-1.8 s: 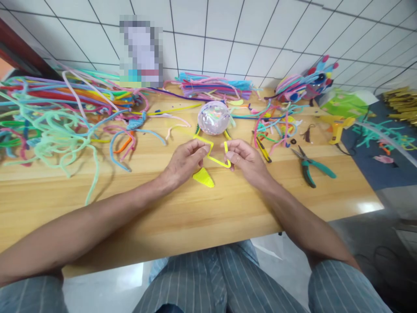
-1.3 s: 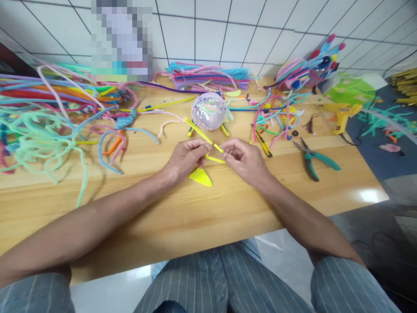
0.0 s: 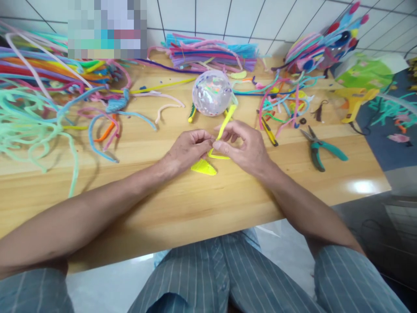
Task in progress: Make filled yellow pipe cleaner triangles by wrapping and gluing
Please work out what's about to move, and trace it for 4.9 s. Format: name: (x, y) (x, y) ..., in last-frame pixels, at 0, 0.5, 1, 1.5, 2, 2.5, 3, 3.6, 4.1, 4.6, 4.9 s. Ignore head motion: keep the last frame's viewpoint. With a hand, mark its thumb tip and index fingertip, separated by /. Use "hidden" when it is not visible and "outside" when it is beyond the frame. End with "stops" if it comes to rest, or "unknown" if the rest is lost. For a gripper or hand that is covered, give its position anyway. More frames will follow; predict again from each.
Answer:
bent yellow pipe cleaner: (217, 141) (221, 142) (222, 142) (220, 143) (214, 141) (210, 135) (210, 135) (214, 138) (215, 142) stops
left hand: (217, 145)/(211, 148) (219, 146)/(216, 149) (219, 147)/(214, 150) (216, 148)/(212, 151) (209, 140)/(206, 144) (205, 137)/(203, 139) (207, 135)/(205, 137) (215, 139)/(210, 141) (217, 142)/(212, 144) (213, 144)/(210, 146) (212, 145)/(207, 148)
right hand: (212, 143)/(215, 137) (218, 132)/(225, 141) (218, 133)/(220, 141) (217, 137)/(217, 143) (220, 145)/(212, 140) (229, 143)/(223, 140) (228, 141)/(224, 141) (224, 144)/(223, 137) (224, 142)/(222, 141) (279, 126)/(277, 123) (307, 127)/(309, 125)

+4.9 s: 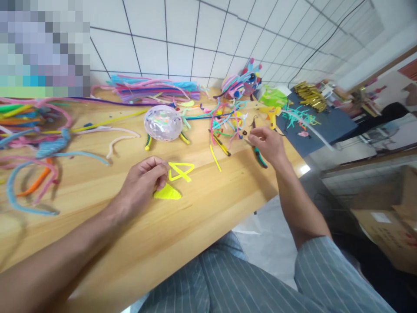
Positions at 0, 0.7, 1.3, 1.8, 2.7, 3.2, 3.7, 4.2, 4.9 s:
yellow hot glue gun: (272, 114) (272, 114) (272, 114) (272, 114) (272, 114) (272, 114) (272, 114) (270, 111) (211, 156)
left hand: (170, 169)/(166, 172) (180, 172)/(179, 172) (179, 174)/(183, 173) (186, 176)/(182, 177) (179, 169)/(181, 172) (180, 169)/(180, 174) (180, 167)/(178, 167) (181, 164)/(180, 165) (177, 164)/(177, 164)
right hand: (244, 139)/(245, 137) (181, 162)/(178, 166) (181, 165)/(185, 171) (182, 161)/(187, 169) (183, 157)/(190, 165) (187, 162)/(189, 157) (278, 126)/(279, 125) (267, 114)/(268, 119) (212, 164)/(205, 159)

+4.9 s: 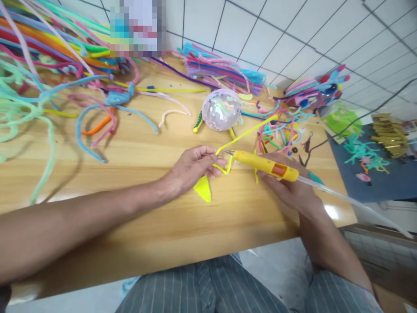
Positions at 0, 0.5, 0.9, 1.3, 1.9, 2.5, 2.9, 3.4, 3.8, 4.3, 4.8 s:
yellow hot glue gun: (268, 167) (257, 167) stops

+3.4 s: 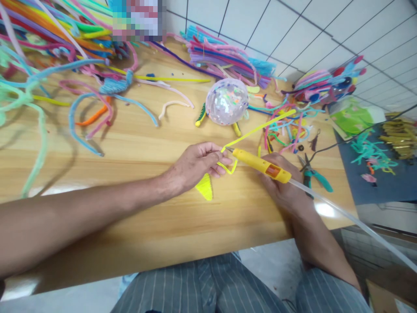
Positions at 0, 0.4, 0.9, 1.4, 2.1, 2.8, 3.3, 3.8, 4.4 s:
yellow hot glue gun: (265, 166) (264, 166) (265, 167) (266, 167) (274, 165) (299, 162) (398, 148) (354, 152) (354, 154)
left hand: (225, 156)/(228, 157) (224, 155)/(227, 158) (225, 156)/(228, 158) (224, 156)/(227, 158) (225, 156)/(226, 158) (227, 156)/(226, 158) (232, 158)/(225, 157) (228, 155)/(224, 154) (228, 148)/(226, 148)
right hand: (258, 170)/(257, 168) (258, 170)/(256, 166) (258, 171)/(255, 167) (260, 171)/(256, 167) (262, 170)/(261, 168) (275, 170)/(272, 164) (373, 146)/(374, 153) (344, 158)/(347, 169) (240, 157)/(247, 154)

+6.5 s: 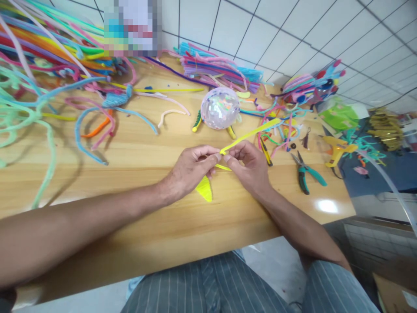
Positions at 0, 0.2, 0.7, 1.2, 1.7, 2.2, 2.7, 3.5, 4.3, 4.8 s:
bent yellow pipe cleaner: (223, 152) (222, 152) (222, 154) (223, 154) (223, 155) (223, 156) (224, 156) (223, 159) (219, 169) (220, 169)
left hand: (223, 158)/(224, 161) (223, 158)/(224, 161) (225, 159)/(223, 160) (225, 159)/(221, 160) (225, 159)/(221, 162) (223, 160)/(220, 161) (222, 160)/(220, 163) (220, 159)/(217, 165) (223, 164)/(224, 167) (222, 164)/(218, 172)

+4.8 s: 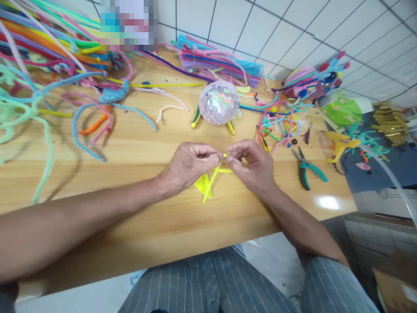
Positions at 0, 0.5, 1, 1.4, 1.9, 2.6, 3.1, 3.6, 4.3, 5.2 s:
bent yellow pipe cleaner: (219, 164) (222, 149) (223, 150) (222, 150) (222, 151) (223, 151) (226, 152) stops
left hand: (221, 160)/(217, 168) (224, 144)/(219, 151) (233, 153)/(222, 152) (232, 146)/(219, 153) (231, 144)/(219, 152) (233, 152)/(216, 159) (233, 158)/(222, 162) (231, 153)/(221, 151) (237, 163)/(225, 161) (232, 152)/(220, 154)
right hand: (227, 157)/(227, 154) (223, 157)/(228, 154) (222, 161)/(225, 162) (218, 164)/(223, 158) (222, 162)/(228, 164) (223, 162)/(227, 164) (226, 165)/(230, 167) (227, 163)/(231, 168) (225, 163)/(226, 165) (227, 163)/(231, 164)

